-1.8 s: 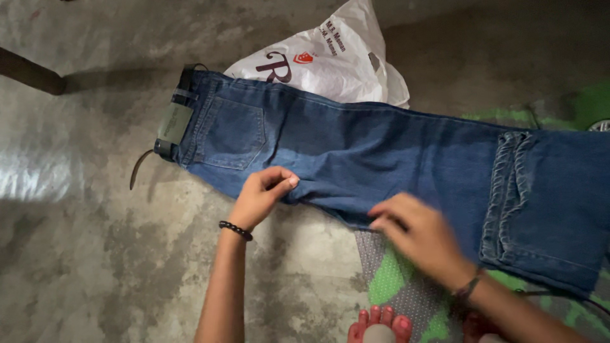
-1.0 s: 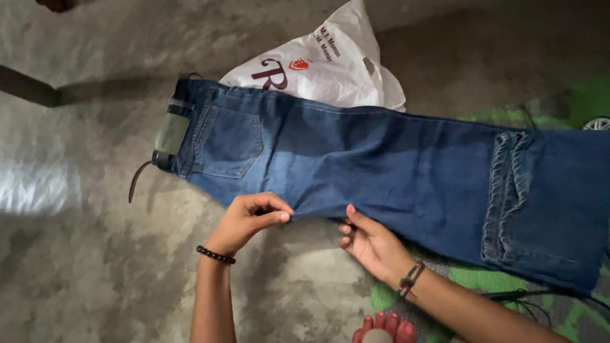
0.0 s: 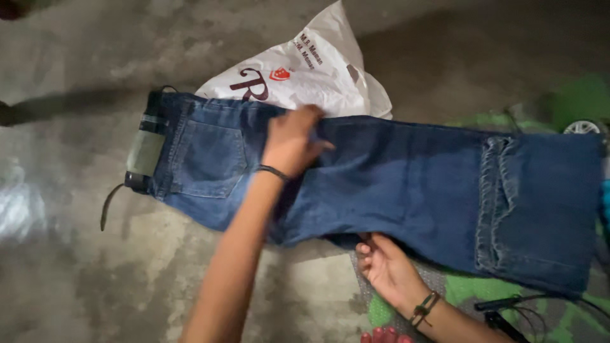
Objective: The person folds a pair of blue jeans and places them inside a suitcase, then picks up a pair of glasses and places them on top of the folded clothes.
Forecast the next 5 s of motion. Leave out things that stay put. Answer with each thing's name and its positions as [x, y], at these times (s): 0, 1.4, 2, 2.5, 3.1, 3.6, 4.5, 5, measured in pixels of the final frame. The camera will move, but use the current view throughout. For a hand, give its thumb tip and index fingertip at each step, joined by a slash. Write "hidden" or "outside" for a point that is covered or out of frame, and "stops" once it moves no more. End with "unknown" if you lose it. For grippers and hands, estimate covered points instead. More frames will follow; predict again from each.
blue jeans with belt: [372, 186] [371, 179] [375, 183] [367, 185] [366, 181] [367, 187] [377, 193] [352, 187]
left hand: [322, 137]/[314, 118] [347, 114]/[341, 112] [342, 111]/[333, 104] [298, 165]/[293, 136] [279, 158]/[273, 128] [391, 172]/[388, 134] [399, 166]/[410, 138] [421, 186]/[410, 154]
right hand: [374, 234]/[368, 231] [381, 244]/[382, 251] [396, 275]/[391, 279] [440, 216]/[428, 170] [455, 246]/[453, 200] [405, 265]/[399, 213] [398, 287]/[374, 250] [508, 219]/[516, 201]

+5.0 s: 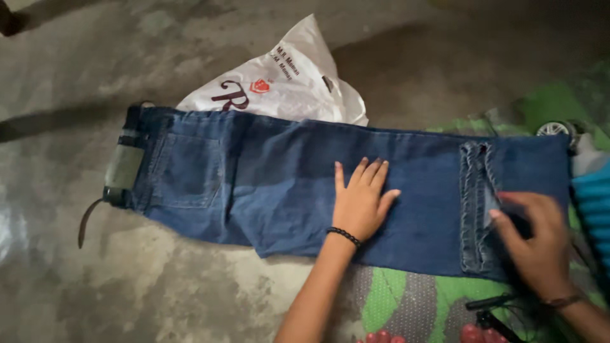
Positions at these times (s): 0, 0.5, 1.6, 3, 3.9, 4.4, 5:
blue jeans with belt: [334, 195] [335, 187] [332, 192] [339, 194] [409, 203] [406, 205] [404, 209]
left hand: [400, 193]/[389, 162] [499, 176]/[455, 136] [242, 171]/[224, 146] [129, 181]/[137, 175] [372, 252]/[412, 222] [386, 263]/[406, 214] [335, 206]/[330, 172]
right hand: [482, 224]/[488, 205] [453, 245]/[471, 214] [393, 242]/[391, 193] [383, 242]/[377, 198] [481, 160]/[420, 174] [430, 178]/[429, 166] [340, 250]/[344, 189]

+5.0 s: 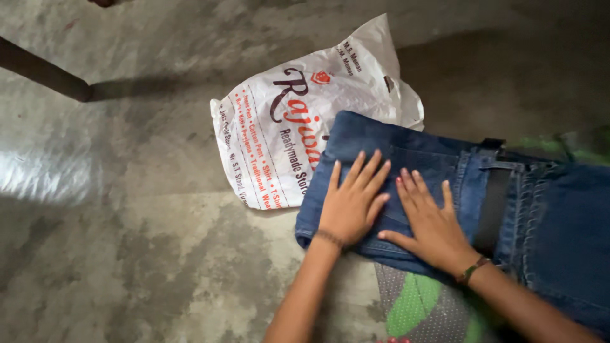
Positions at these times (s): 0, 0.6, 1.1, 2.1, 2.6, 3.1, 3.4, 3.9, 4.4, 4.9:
blue jeans with belt: [453, 210] [455, 204] [454, 204] [470, 208] [469, 206] [452, 199] [455, 202] [451, 201] [464, 205] [488, 203]
left hand: [380, 196]/[380, 162] [348, 142]/[333, 121] [340, 115]/[331, 119] [345, 158]/[331, 125] [388, 185]/[365, 144] [511, 261]/[511, 190] [510, 264]/[511, 193] [498, 275]/[507, 193] [474, 257]/[485, 192] [447, 222]/[474, 172]
right hand: [377, 239]/[392, 180] [381, 233]/[403, 176] [382, 241]/[362, 219] [401, 215]/[404, 171] [465, 216]/[459, 194] [522, 300]/[558, 228] [587, 260]/outside [584, 260]/outside outside outside

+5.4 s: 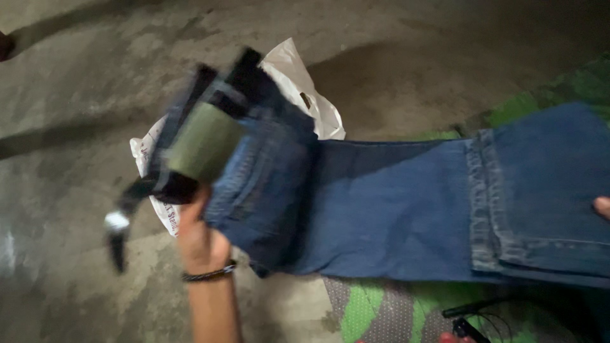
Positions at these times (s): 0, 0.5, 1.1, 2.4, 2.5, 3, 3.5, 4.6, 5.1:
blue jeans with belt: [381, 200] [429, 217] [438, 213] [364, 209] [363, 210] [357, 210] [351, 218] [359, 214] [396, 225]
left hand: [205, 192]/[198, 169] [358, 224]/[359, 169] [419, 277]/[420, 212] [299, 245]/[278, 206] [301, 243]/[284, 206] [330, 188]/[323, 155] [361, 189]/[350, 154] [312, 202]/[286, 189] [336, 213]/[320, 193]
right hand: [569, 192]/[586, 194] [554, 187]/[565, 182] [542, 197]/[546, 172] [342, 283]/[325, 245] [336, 291]/[320, 239] [336, 260]/[324, 224] [367, 216]/[363, 175] [407, 212]/[427, 198] [443, 209]/[452, 205]

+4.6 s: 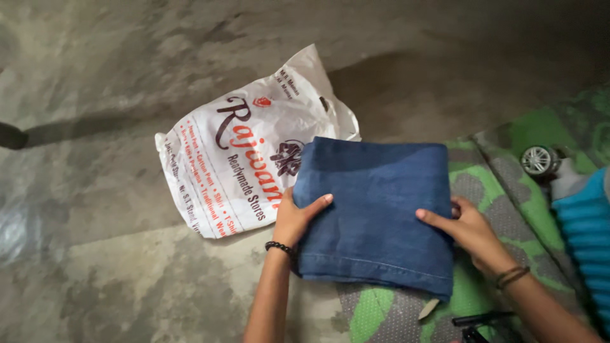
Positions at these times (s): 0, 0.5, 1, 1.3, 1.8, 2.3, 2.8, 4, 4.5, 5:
blue jeans with belt: [374, 214] [410, 227] [450, 227] [442, 226] [431, 223] [438, 223] [428, 201] [424, 194] [428, 202] [426, 201]
left hand: [329, 199]/[303, 186] [353, 211]/[337, 191] [279, 195]/[239, 160] [325, 196]/[286, 166] [411, 203]/[406, 165] [387, 217]/[348, 183] [358, 184]/[358, 145] [412, 158]/[398, 128] [400, 150]/[393, 123] [431, 189]/[429, 152]
right hand: [422, 215]/[441, 203] [458, 214]/[465, 212] [501, 218]/[521, 223] [490, 214]/[501, 209] [419, 209]/[425, 170] [471, 221]/[521, 189] [468, 202]/[518, 162] [437, 166]/[464, 129] [487, 157]/[498, 136] [426, 194]/[427, 161]

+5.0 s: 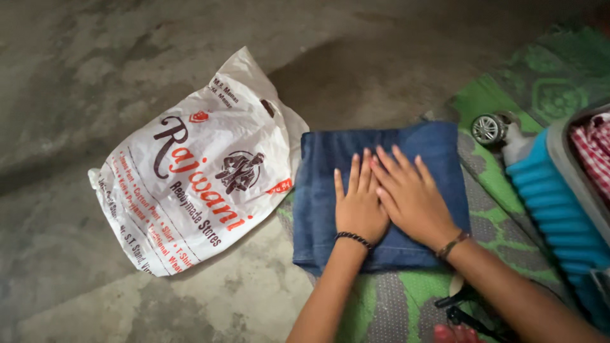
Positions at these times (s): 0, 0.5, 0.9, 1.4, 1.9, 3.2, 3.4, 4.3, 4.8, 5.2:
blue jeans with belt: [379, 198] [378, 195] [370, 200] [375, 195] [365, 192] [365, 189] [366, 180] [365, 181] [374, 177] [378, 176]
left hand: [382, 185]/[373, 148] [338, 202]/[319, 169] [352, 176]/[329, 147] [339, 194]/[324, 163] [356, 149]/[342, 122] [347, 163]/[328, 124] [351, 157]/[331, 118] [364, 140]/[346, 107] [336, 159]/[327, 130] [361, 164]/[344, 134]
right hand: [378, 192]/[372, 158] [422, 209]/[419, 173] [370, 183]/[366, 155] [405, 191]/[402, 158] [367, 154]/[380, 117] [391, 142]/[419, 94] [382, 133]/[404, 80] [369, 145]/[372, 108] [399, 146]/[407, 109] [391, 165]/[401, 127]

